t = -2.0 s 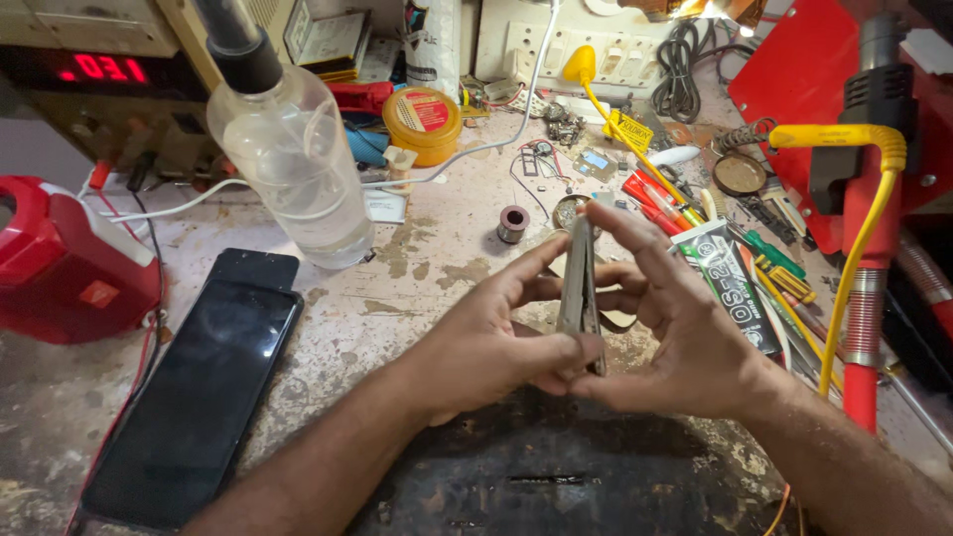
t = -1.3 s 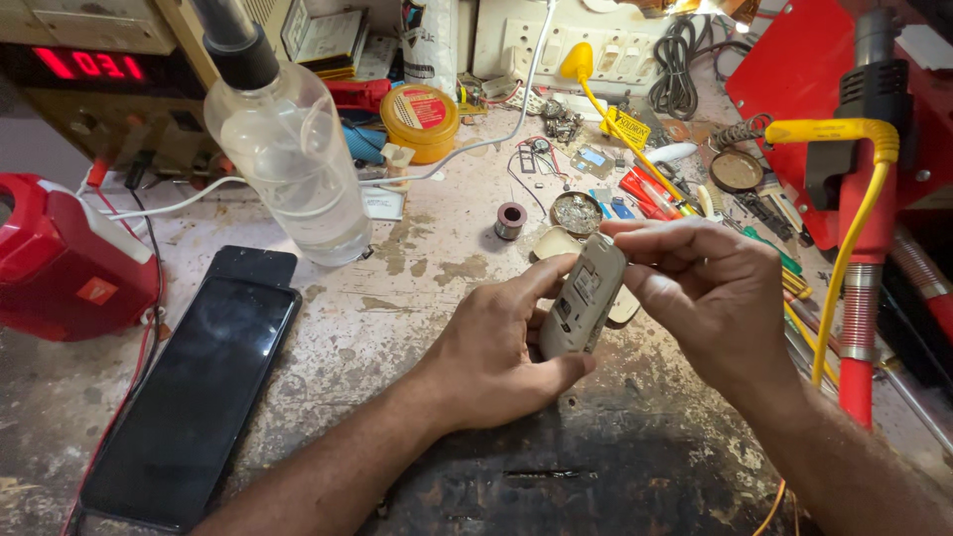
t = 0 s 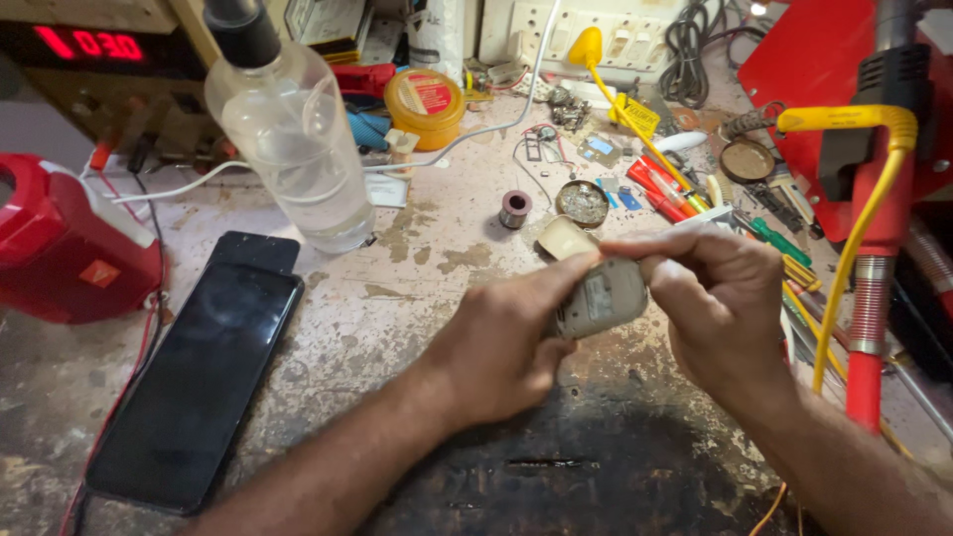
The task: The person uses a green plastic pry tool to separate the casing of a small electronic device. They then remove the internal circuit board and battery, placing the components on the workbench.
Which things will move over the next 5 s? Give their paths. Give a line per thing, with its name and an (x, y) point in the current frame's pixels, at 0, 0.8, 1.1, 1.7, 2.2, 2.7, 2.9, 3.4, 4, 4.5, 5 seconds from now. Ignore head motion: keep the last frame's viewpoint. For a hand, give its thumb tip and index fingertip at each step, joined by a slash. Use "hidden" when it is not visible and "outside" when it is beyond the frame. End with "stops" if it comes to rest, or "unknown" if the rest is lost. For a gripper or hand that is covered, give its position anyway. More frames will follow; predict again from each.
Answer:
blue phone circuit board with screen: hidden hidden hidden hidden hidden hidden hidden hidden hidden (541, 254) (480, 213)
beige phone rear housing: (600, 298) (579, 278) (581, 278) (578, 274) (570, 266) (569, 283) (569, 287) (588, 311) (570, 261) (536, 255) (542, 273)
phone front cover with keypad: hidden hidden hidden (601, 265) hidden hidden hidden hidden (624, 242) (599, 253) (621, 212)
left hand: (567, 346)/(588, 244) (580, 340)/(591, 198) (587, 338)/(596, 201) (587, 337)/(582, 183) (584, 315)/(581, 205) (564, 315)/(587, 216) (571, 326)/(588, 208) (571, 343)/(600, 217) (576, 312)/(589, 201) (556, 273)/(545, 197) (471, 180)/(494, 198)
right hand: (655, 269)/(623, 248) (606, 284)/(602, 209) (615, 281)/(606, 202) (605, 268)/(592, 200) (624, 282)/(602, 217) (617, 292)/(600, 247) (616, 299)/(595, 253) (621, 274)/(601, 265) (616, 276)/(601, 213) (625, 243)/(618, 193) (673, 217)/(657, 179)

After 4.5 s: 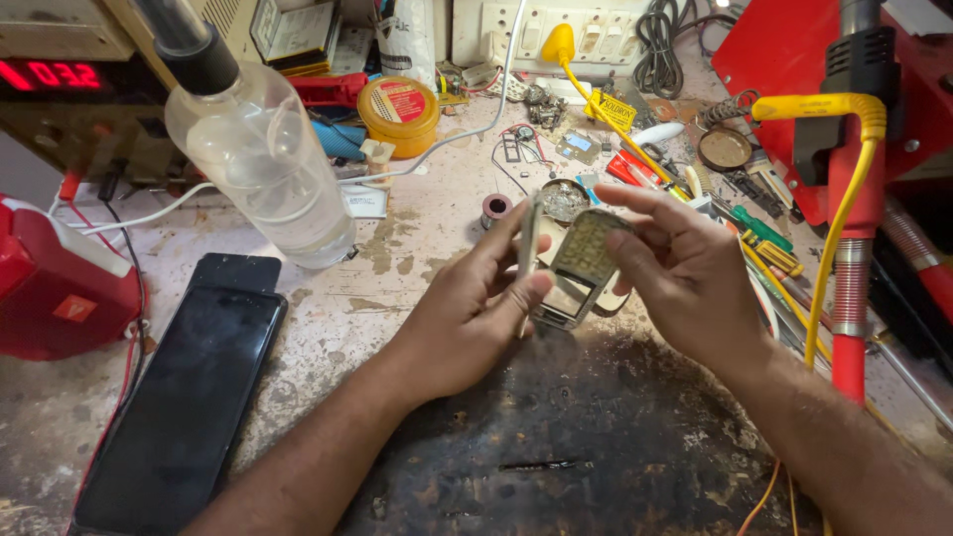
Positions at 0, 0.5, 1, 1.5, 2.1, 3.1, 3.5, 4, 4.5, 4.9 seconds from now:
blue phone circuit board with screen: (527, 261) (462, 224) (480, 228) (540, 295) (527, 228) (546, 251) (506, 251) (506, 249) (567, 319) (564, 328)
beige phone rear housing: (523, 262) (529, 280) (536, 299) (544, 319) hidden (564, 255) (607, 215) (567, 236) (573, 231) (573, 231)
phone front cover with keypad: (581, 268) (603, 220) (580, 249) (578, 274) stops
metal shield plate with white label: hidden hidden hidden hidden hidden hidden (509, 278) (505, 278) (515, 292) (523, 303)
small black phone speaker: hidden hidden hidden hidden hidden hidden (502, 193) (504, 190) (584, 259) (581, 266)
left hand: (544, 279)/(528, 202) (451, 192)/(476, 206) (432, 184)/(496, 204) (519, 239)/(556, 277) (521, 256)/(507, 188) (544, 273)/(533, 209) (513, 240)/(535, 235) (482, 223)/(528, 224) (577, 320)/(598, 269) (575, 324)/(594, 277)
right hand: (612, 244)/(601, 193) (657, 214)/(639, 177) (608, 262)/(624, 255) (615, 240)/(589, 215) (591, 268)/(563, 246) (569, 295)/(566, 215) (624, 245)/(619, 176) (590, 284)/(592, 248) (592, 276)/(593, 241) (596, 285)/(597, 257)

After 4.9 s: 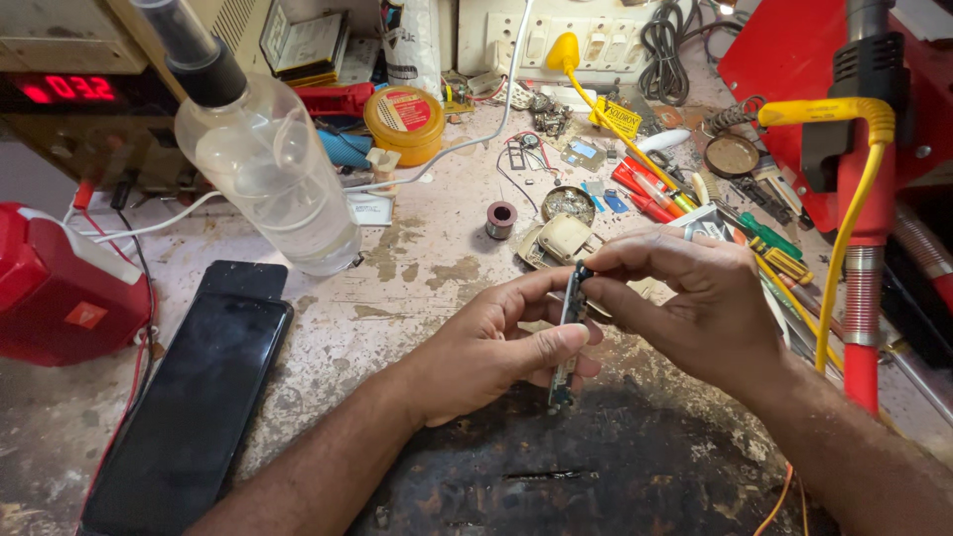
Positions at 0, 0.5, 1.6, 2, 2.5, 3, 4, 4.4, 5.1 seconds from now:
blue phone circuit board with screen: (567, 337) (539, 297) (533, 270) (485, 243) (488, 245) (475, 240) (475, 242) (478, 241) (487, 239)
black OS-21 glue tube: (703, 223) (703, 223) (703, 223) (699, 272) (708, 222) (648, 245) stops
left hand: (578, 332)/(598, 285) (533, 279)/(566, 248) (530, 267)/(526, 207) (488, 230)/(458, 202) (504, 244)/(472, 210) (496, 239)/(472, 216) (480, 231)/(471, 211) (481, 231)/(472, 213) (492, 237)/(491, 224)
right hand: (600, 293)/(600, 264) (607, 267)/(601, 254) (582, 292)/(575, 262) (685, 241)/(676, 228) (667, 274)/(668, 257) (694, 208)/(692, 197) (738, 219)/(731, 199) (712, 255)/(717, 233) (724, 223)/(729, 225)

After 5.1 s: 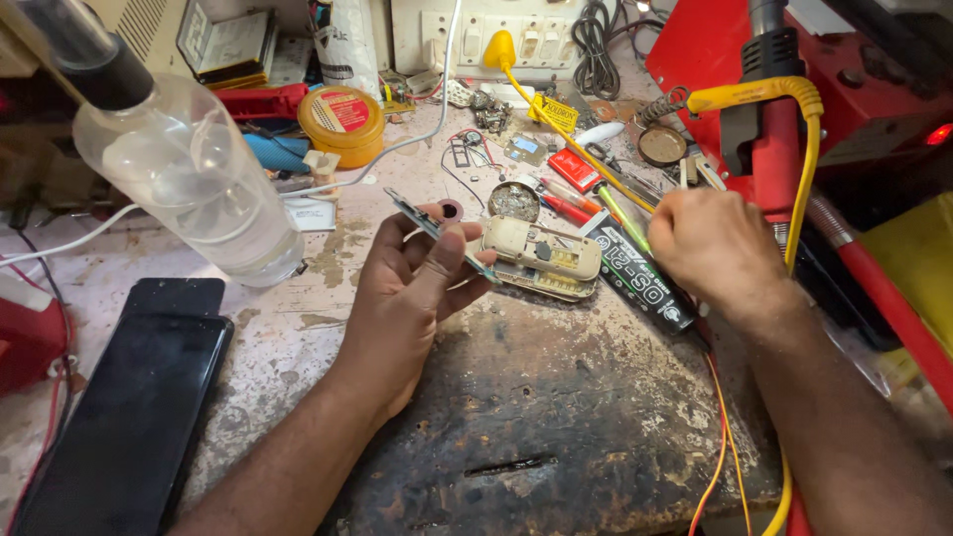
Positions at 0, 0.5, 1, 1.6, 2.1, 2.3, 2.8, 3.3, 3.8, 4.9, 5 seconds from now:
blue phone circuit board with screen: (441, 234) (445, 237) (454, 234) (455, 235) (457, 235) (461, 239) (458, 235) (474, 240) (470, 239) (485, 251) (484, 250)
metal tweezers: hidden (680, 175) (645, 303) (649, 298) (649, 295) (643, 326) (661, 276) (688, 270) (671, 267) stops
metal shield plate with white label: hidden hidden (492, 245) (500, 245) (500, 247) (498, 246) (495, 243) (494, 257) (493, 270) (511, 277) (511, 277)
left hand: (445, 231)/(443, 219) (452, 231)/(447, 215) (455, 231)/(455, 211) (475, 244)/(455, 217) (486, 254)/(455, 218) (488, 258)/(457, 223) (465, 242)/(451, 208) (455, 233)/(476, 192) (476, 237)/(488, 227) (494, 259)/(498, 250) (495, 259)/(500, 251)
right hand: (662, 208)/(667, 210) (629, 184)/(652, 127) (562, 299)/(619, 262) (556, 286)/(593, 256) (553, 286)/(588, 254) (543, 287)/(588, 264) (568, 274)/(629, 232) (584, 267)/(630, 230) (574, 263)/(617, 205) (572, 275)/(600, 264) (576, 275)/(603, 265)

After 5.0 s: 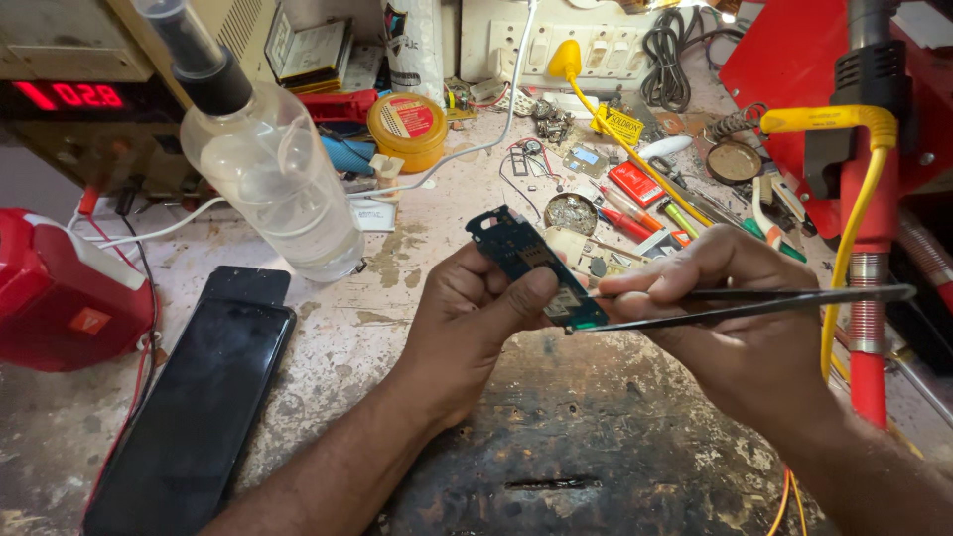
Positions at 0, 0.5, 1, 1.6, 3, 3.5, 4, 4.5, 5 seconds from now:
blue phone circuit board with screen: (536, 268) (537, 265) (535, 266) (490, 249) (525, 269) (528, 282) (537, 282) (580, 276) (599, 251)
metal tweezers: (744, 305) (704, 309) (694, 382) (715, 275) (701, 208) (688, 197) (688, 197) hidden hidden
metal shield plate with white label: (563, 299) (566, 299) (585, 280) (606, 259) stops
left hand: (546, 278)/(552, 270) (553, 278)/(562, 259) (554, 283)/(562, 254) (500, 257)/(506, 231) (504, 275)/(541, 248) (538, 298)/(519, 232) (527, 274)/(541, 242) (558, 284)/(563, 248) (583, 329)/(596, 257)
right hand: (633, 302)/(664, 294) (602, 311)/(632, 288) (573, 328)/(601, 330) (626, 255)/(647, 251) (734, 219)/(722, 195) (719, 239)/(721, 214) (709, 228)/(721, 201) (607, 306)/(610, 196) (628, 270)/(628, 188)

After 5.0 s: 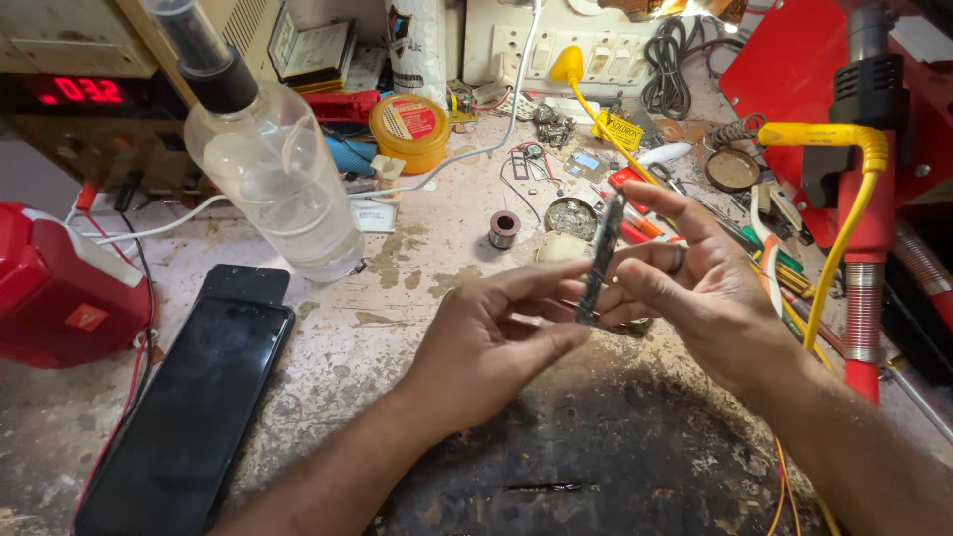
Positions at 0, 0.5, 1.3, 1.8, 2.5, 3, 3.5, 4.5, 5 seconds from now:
blue phone circuit board with screen: (600, 258) (607, 262) (583, 297) (550, 275) (563, 274) (572, 291) (577, 294) (571, 298) (556, 290)
left hand: (584, 336)/(597, 264) (563, 305)/(565, 258) (572, 302)/(569, 308) (546, 273)/(541, 239) (553, 290)/(568, 252) (536, 278)/(593, 269) (545, 288)/(592, 250) (574, 307)/(584, 245) (569, 318)/(556, 234)
right hand: (629, 277)/(630, 195) (633, 280)/(617, 185) (605, 307)/(629, 295) (589, 340)/(633, 334) (579, 368)/(623, 376) (620, 306)/(642, 238) (640, 298)/(627, 246) (625, 299)/(600, 255) (613, 294)/(602, 243)

